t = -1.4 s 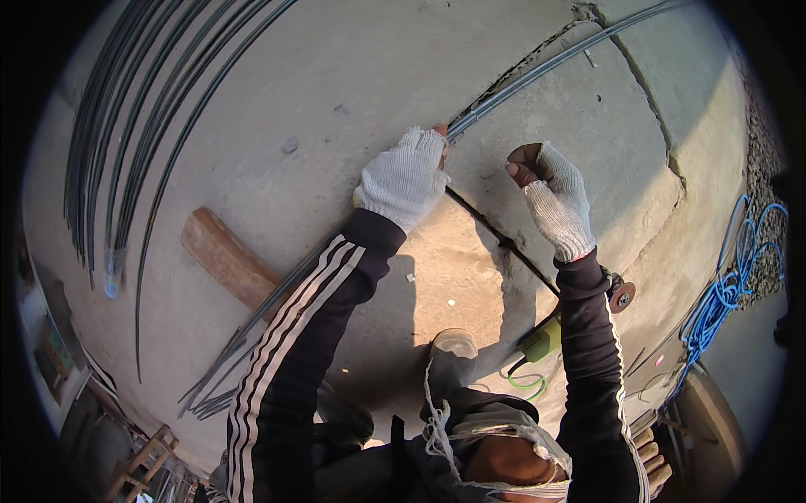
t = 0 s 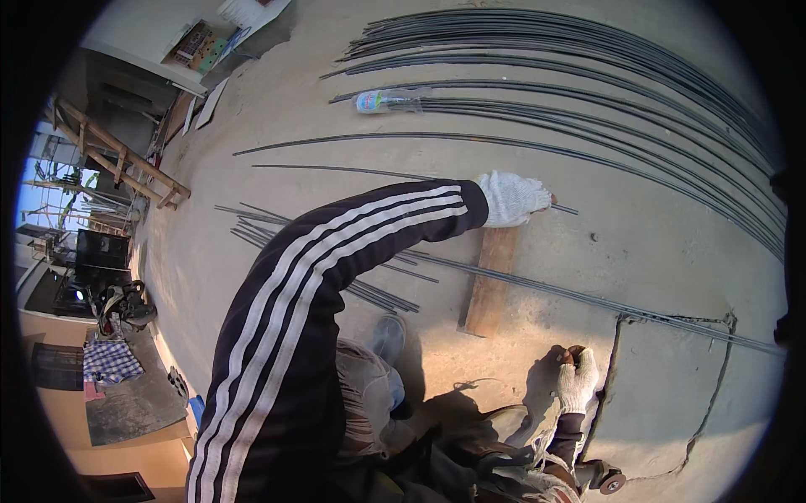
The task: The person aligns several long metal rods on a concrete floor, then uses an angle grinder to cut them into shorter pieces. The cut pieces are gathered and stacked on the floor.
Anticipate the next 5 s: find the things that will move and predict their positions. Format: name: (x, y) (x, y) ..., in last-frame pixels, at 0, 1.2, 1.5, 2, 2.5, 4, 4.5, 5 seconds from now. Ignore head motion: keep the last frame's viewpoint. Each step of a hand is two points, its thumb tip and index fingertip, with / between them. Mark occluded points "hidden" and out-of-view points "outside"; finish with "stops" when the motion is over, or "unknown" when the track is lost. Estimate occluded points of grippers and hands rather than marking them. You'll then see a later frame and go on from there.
green angle grinder: (594, 475) (594, 475) (594, 475) (594, 475) (594, 475) (594, 475) (594, 475) (577, 477)
short metal rod: (409, 176) (364, 151) stops
long metal rod: (542, 288) (542, 288) (542, 288) (544, 282) (574, 288) (517, 282) (514, 284) (534, 267)
long metal rod: (542, 284) (542, 284) (542, 284) (547, 279) (575, 286) (519, 279) (515, 280) (536, 264)
left hand: (528, 217)/(558, 203) (446, 161)/(449, 151) (428, 189)/(435, 177) (456, 255)/(466, 241) (533, 289)/(546, 273) (393, 255)/(409, 246) (389, 256)/(404, 248) (387, 243)/(400, 235)
right hand: (569, 354)/(571, 357) (501, 383)/(504, 376) (457, 378)/(467, 370) (439, 360)/(446, 347) (609, 308)/(600, 307) (477, 256)/(472, 261) (460, 261)/(458, 262) (562, 473)/(563, 483)

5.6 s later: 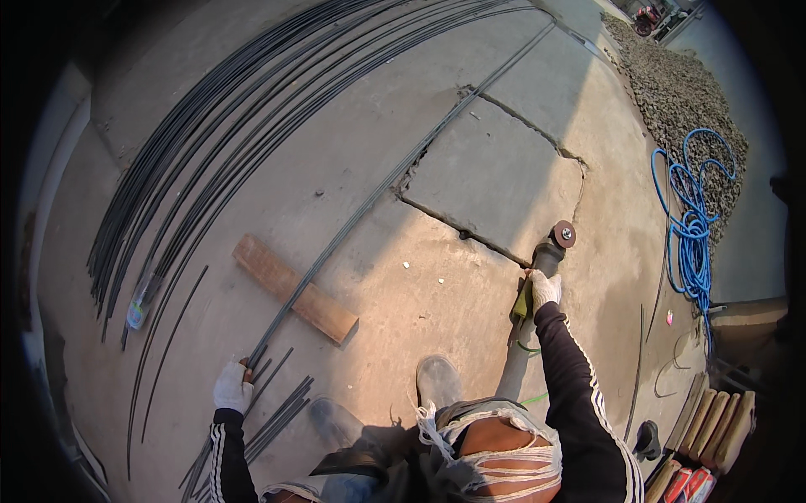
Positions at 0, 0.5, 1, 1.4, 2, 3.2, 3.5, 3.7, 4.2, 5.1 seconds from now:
green angle grinder: (544, 264) (545, 263) (544, 271) (544, 271) (544, 271) (408, 270) (414, 277) (418, 262) (424, 229) (438, 241)
long metal rod: (325, 258) (325, 261) (315, 269) (313, 274) (310, 283) (305, 283) (305, 283) (305, 283) (305, 283) (311, 279)
long metal rod: (322, 255) (322, 259) (313, 266) (310, 271) stops
left hand: (247, 374)/(245, 362) (248, 374)/(246, 362) (248, 371)/(246, 361) (251, 371)/(247, 359) (251, 371)/(244, 355) (417, 287)/(401, 281) (390, 287)/(394, 279) (392, 279)/(403, 266) (415, 341)/(391, 289) (280, 327)/(270, 311)
right hand: (529, 271)/(543, 273) (529, 275)/(552, 280) (497, 293)/(503, 284) (430, 321)/(430, 313) (428, 316)/(429, 309) (408, 333)/(426, 302) (400, 315)/(391, 316) (402, 299)/(387, 308) (403, 242)/(396, 253) (411, 283)/(416, 251)

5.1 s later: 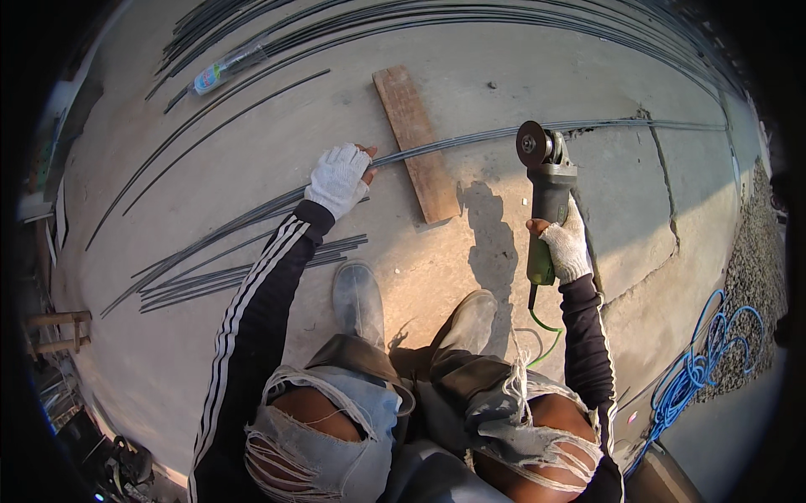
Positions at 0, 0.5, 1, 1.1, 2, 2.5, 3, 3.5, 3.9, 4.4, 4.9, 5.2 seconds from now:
green angle grinder: (549, 204) (506, 182) (502, 181) (502, 181) (502, 183) (503, 182) (521, 209) (529, 215) (508, 193) stops
long metal rod: (428, 150) (427, 153) (423, 156) (423, 156) (421, 155) (422, 156) (423, 154) (426, 156) (424, 156) (417, 162) stops
long metal rod: (428, 146) (427, 151) (423, 153) (423, 153) (420, 153) (421, 152) (422, 151) (409, 112) stops
left hand: (372, 171)/(374, 149) (380, 174)/(384, 158) (380, 174)/(385, 158) (380, 174)/(384, 158) (381, 174)/(385, 158) (381, 173)/(385, 158) (379, 168)/(377, 162) (362, 126)/(354, 121) (368, 178)/(356, 178) stops
right hand: (531, 221)/(549, 199) (494, 206)/(511, 189) (492, 204)/(507, 187) (492, 204)/(506, 188) (493, 208)/(509, 189) (495, 207)/(509, 189) (500, 229)/(519, 214) (508, 233)/(528, 219) (493, 215)/(512, 199) (490, 214)/(507, 195) (495, 212)/(510, 193) (497, 217)/(512, 197)

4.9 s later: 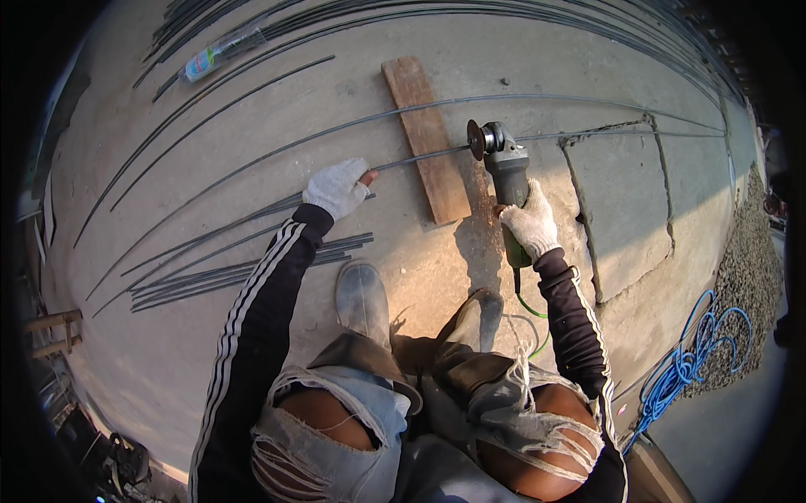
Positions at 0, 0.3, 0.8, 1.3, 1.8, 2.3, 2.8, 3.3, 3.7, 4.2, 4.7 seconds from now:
green angle grinder: (510, 186) (511, 192) (509, 182) (511, 188) (510, 184) (511, 190) (523, 200) (518, 173) (498, 142) stops
long metal rod: (426, 156) (425, 156) (425, 157) (425, 156) (425, 156) (426, 157) (275, 224) (213, 245) stops
left hand: (374, 175)/(360, 176) (376, 174)/(360, 175) (377, 174)/(361, 174) (377, 174)/(363, 173) (377, 175)/(361, 175) (377, 175)/(362, 174) (373, 175)/(361, 175) (309, 159)/(301, 151) (347, 135)/(340, 132) stops
right hand: (503, 212)/(517, 193) (505, 217)/(519, 197) (503, 208)/(516, 190) (505, 213)/(518, 195) (504, 212)/(518, 192) (504, 215)/(518, 196) (508, 218)/(521, 204) (504, 198)/(521, 180) (486, 167)/(501, 152) stops

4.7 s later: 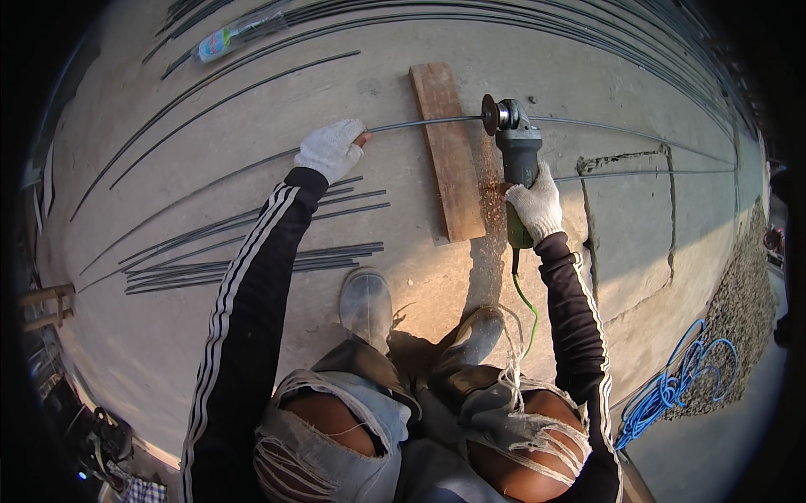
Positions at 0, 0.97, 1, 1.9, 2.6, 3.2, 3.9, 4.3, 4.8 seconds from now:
green angle grinder: (519, 165) (519, 158) (519, 158) (520, 158) (522, 165) (524, 166) (587, 241) (590, 259) (592, 279)
long metal rod: (431, 121) (428, 123) (427, 123) (428, 122) (427, 122) (273, 160) (249, 166) (368, 129) (413, 138)
left hand: (366, 136)/(358, 133) (368, 138)/(359, 133) (368, 138)/(359, 133) (370, 137)/(359, 133) (370, 137)/(360, 134) (371, 139)/(361, 133) (298, 160)/(297, 151) (510, 125)/(510, 110) (405, 81)/(408, 65)
right hand: (509, 188)/(525, 174) (512, 182)/(525, 167) (512, 183)/(525, 168) (512, 183)/(527, 168) (512, 188)/(527, 174) (510, 190)/(526, 176) (574, 252)/(588, 234) (576, 267)/(591, 252) (578, 289)/(591, 277)

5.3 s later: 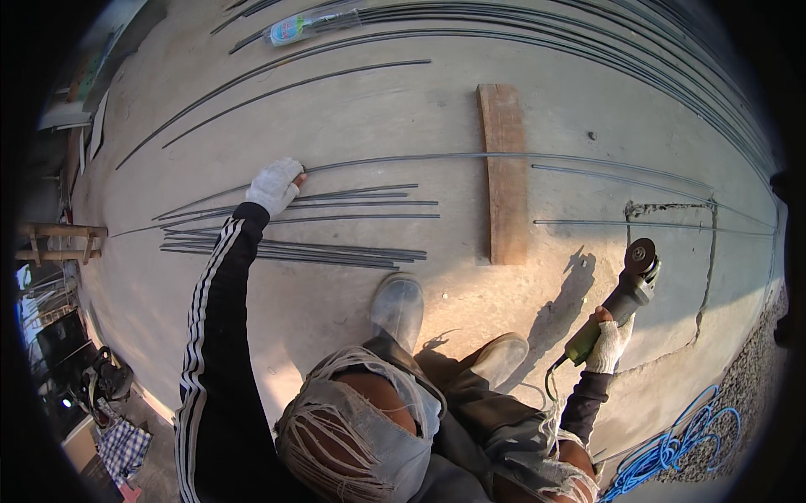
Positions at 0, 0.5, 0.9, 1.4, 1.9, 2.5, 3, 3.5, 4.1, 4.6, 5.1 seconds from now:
green angle grinder: (617, 304) (609, 265) (584, 216) (574, 195) stops
long metal rod: (435, 156) (478, 137) stops
left hand: (304, 176)/(301, 169) (420, 143)/(413, 139) (472, 140)/(462, 134) (472, 143)/(468, 135) stops
right hand: (602, 310)/(619, 298) (588, 279)/(613, 257) (564, 237)/(585, 224) (558, 216)/(576, 204) (556, 216)/(574, 203) (560, 217)/(578, 203) stops

